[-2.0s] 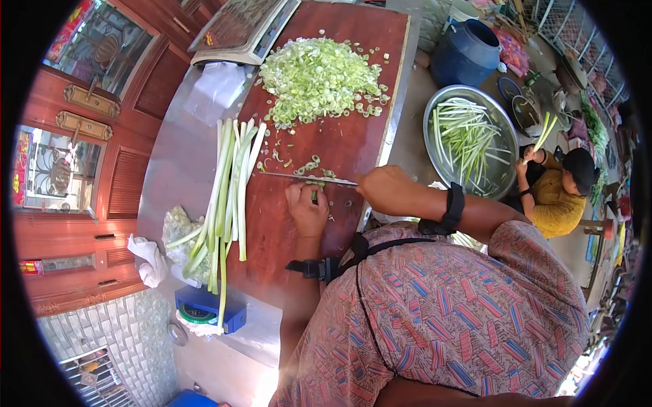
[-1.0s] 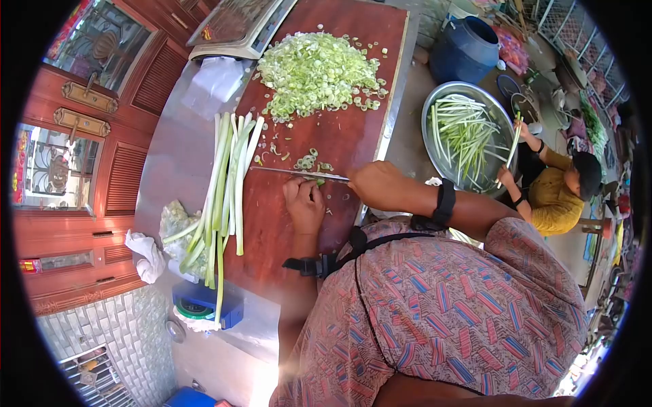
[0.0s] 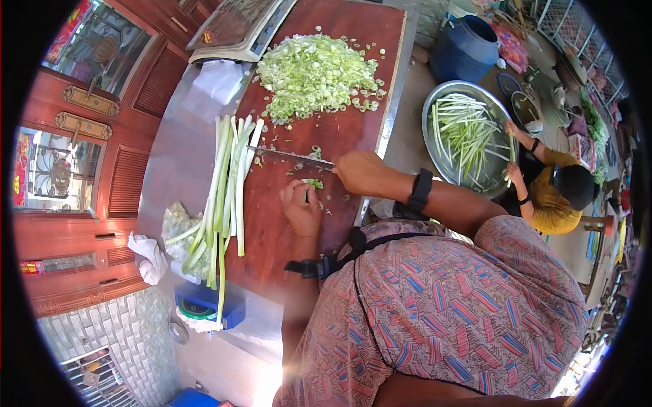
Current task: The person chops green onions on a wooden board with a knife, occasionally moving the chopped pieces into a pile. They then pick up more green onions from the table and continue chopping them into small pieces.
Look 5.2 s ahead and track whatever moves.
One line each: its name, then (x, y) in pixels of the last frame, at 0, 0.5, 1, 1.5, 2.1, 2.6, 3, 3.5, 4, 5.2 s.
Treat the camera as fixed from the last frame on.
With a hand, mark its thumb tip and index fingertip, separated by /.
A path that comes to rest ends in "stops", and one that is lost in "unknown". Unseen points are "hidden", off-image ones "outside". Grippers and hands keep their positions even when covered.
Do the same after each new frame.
steel cleaver with wooden handle: (300, 159) (304, 171) (288, 156) (303, 170) (295, 173) (305, 170) (314, 173) (290, 163) (312, 173) (304, 175)
right hand: (339, 173)/(342, 170) (358, 186)/(354, 177) (330, 174)/(330, 166) (354, 184)/(351, 175) (343, 185)/(340, 178) (352, 182)/(353, 176) (362, 184)/(360, 178) (332, 176)/(333, 171) (358, 184)/(361, 180) (352, 187)/(349, 183)

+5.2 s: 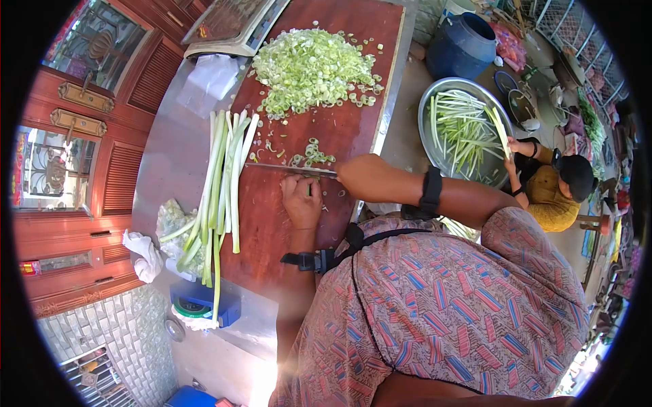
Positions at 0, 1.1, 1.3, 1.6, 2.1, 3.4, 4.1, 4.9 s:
steel cleaver with wooden handle: (300, 171) (296, 166) (302, 175) (299, 171) (297, 158) (302, 175) (300, 173) (287, 166)
right hand: (349, 184)/(346, 179) (341, 178)/(344, 174) (352, 185)/(352, 179) (351, 182)/(347, 177) (331, 170)/(338, 168) (352, 186)/(351, 178) (347, 183)/(352, 178) (324, 177)/(332, 172)

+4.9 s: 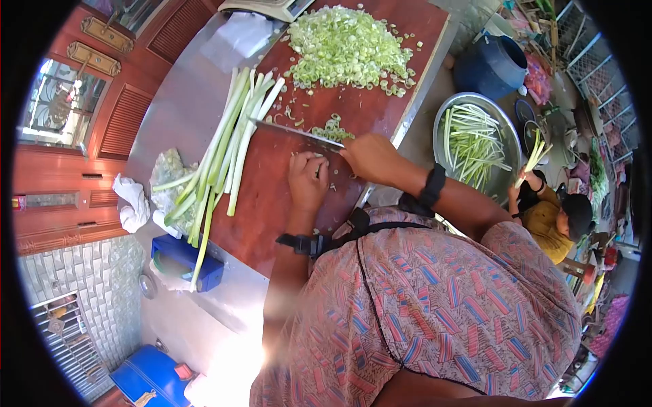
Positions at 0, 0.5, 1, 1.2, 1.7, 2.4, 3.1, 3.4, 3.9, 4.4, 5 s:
steel cleaver with wooden handle: (307, 135) (317, 151) (309, 135) (321, 151) (319, 154) (319, 154) (302, 141) (313, 155) (302, 140) (306, 155) (311, 156)
right hand: (342, 154)/(351, 152) (363, 169)/(367, 167) (345, 154)/(353, 152) (362, 168)/(370, 166) (363, 172)/(369, 170) (362, 172)/(371, 170) (348, 164)/(350, 162) (367, 173)/(366, 171) (342, 161)/(347, 159) (358, 171)/(356, 168) (354, 171)/(363, 167)

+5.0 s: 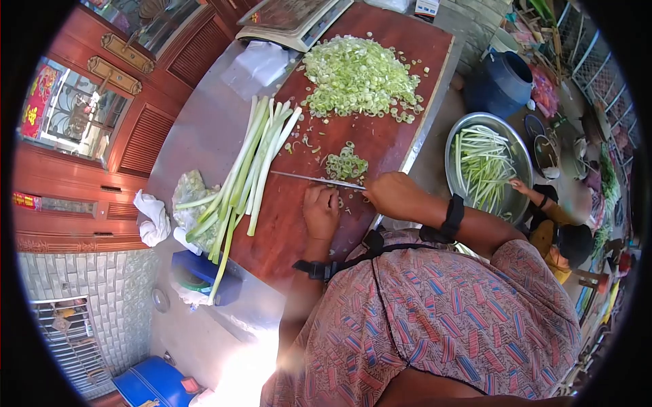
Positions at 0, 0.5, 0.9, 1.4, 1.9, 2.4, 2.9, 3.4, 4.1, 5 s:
steel cleaver with wooden handle: (327, 181) (311, 172) (327, 181) (312, 169) (325, 181) (323, 179) (318, 181) (348, 191) (351, 123) (339, 189)
small heap of green onion slices: (346, 164) (346, 164) (346, 164) (346, 164) (346, 164) (346, 164) (346, 164) (346, 164) (357, 106) hidden
left hand: (335, 193)/(333, 190) (333, 193)/(333, 191) (334, 194)/(332, 190) (332, 194)/(331, 192) (331, 195)/(330, 192) (332, 195)/(331, 192) (331, 196)/(331, 194) (297, 197)/(297, 196) (303, 197)/(301, 196) (306, 200)/(305, 199)
right hand: (367, 195)/(375, 191) (351, 187)/(354, 187) (370, 198)/(376, 196) (349, 186)/(353, 186) (369, 198)/(368, 196) (359, 194)/(368, 194) (358, 199)/(362, 196) (386, 200)/(394, 198) (382, 146)/(390, 147) (354, 206)/(356, 197)

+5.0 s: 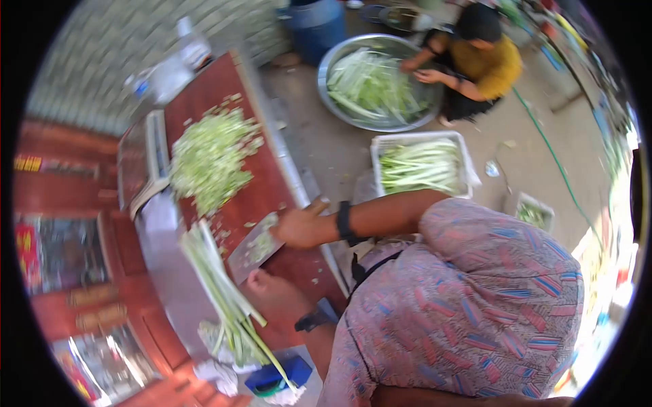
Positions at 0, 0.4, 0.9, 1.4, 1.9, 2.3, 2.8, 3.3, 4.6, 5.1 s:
steel cleaver with wooden handle: (259, 245) (274, 247) (282, 247) (282, 247) (264, 260) (264, 252) (250, 203) (252, 188) (241, 193) (235, 212)
bunch of long green onion stalks: (222, 279) (222, 279) (222, 279) (222, 279) (221, 280) (219, 273) (252, 274) (233, 270) (270, 260) (269, 264)
left hand: (257, 271)/(257, 270) (257, 263)/(255, 263) (351, 228)/(345, 226) (385, 217)/(379, 213) (229, 284)/(214, 286) (232, 279)/(218, 279) (258, 286)/(243, 281) (242, 276)/(218, 272) (268, 236)/(245, 228) (270, 233)/(237, 229)
right hand: (288, 239)/(283, 232) (294, 254)/(293, 249) (385, 205)/(384, 202) (436, 200)/(434, 199) (320, 247)/(300, 241) (314, 237)/(291, 234) (288, 197)/(286, 190) (290, 182)/(290, 177) (282, 177)/(275, 173) (269, 192)/(266, 188)

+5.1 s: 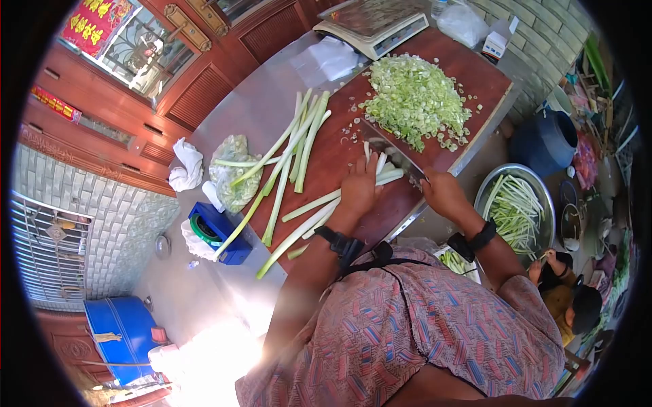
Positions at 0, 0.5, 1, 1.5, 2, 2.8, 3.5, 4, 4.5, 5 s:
steel cleaver with wooden handle: (395, 155) (411, 146) (412, 146) (409, 144) (408, 150) (406, 149) (404, 144) (395, 145) (399, 140) (395, 139)
bunch of long green onion stalks: (343, 195) (353, 184) (359, 184) (361, 182) (358, 185) (355, 185) (358, 182) (363, 180) (361, 181) (366, 177)
left hand: (379, 190)/(372, 156) (374, 181)/(377, 158) (359, 167)/(361, 157) (380, 181)/(378, 154) (350, 205)/(350, 168) (368, 194)/(373, 165) (376, 189)/(377, 161) (378, 185)/(384, 164) (380, 181)/(389, 167) (392, 170)/(393, 160)

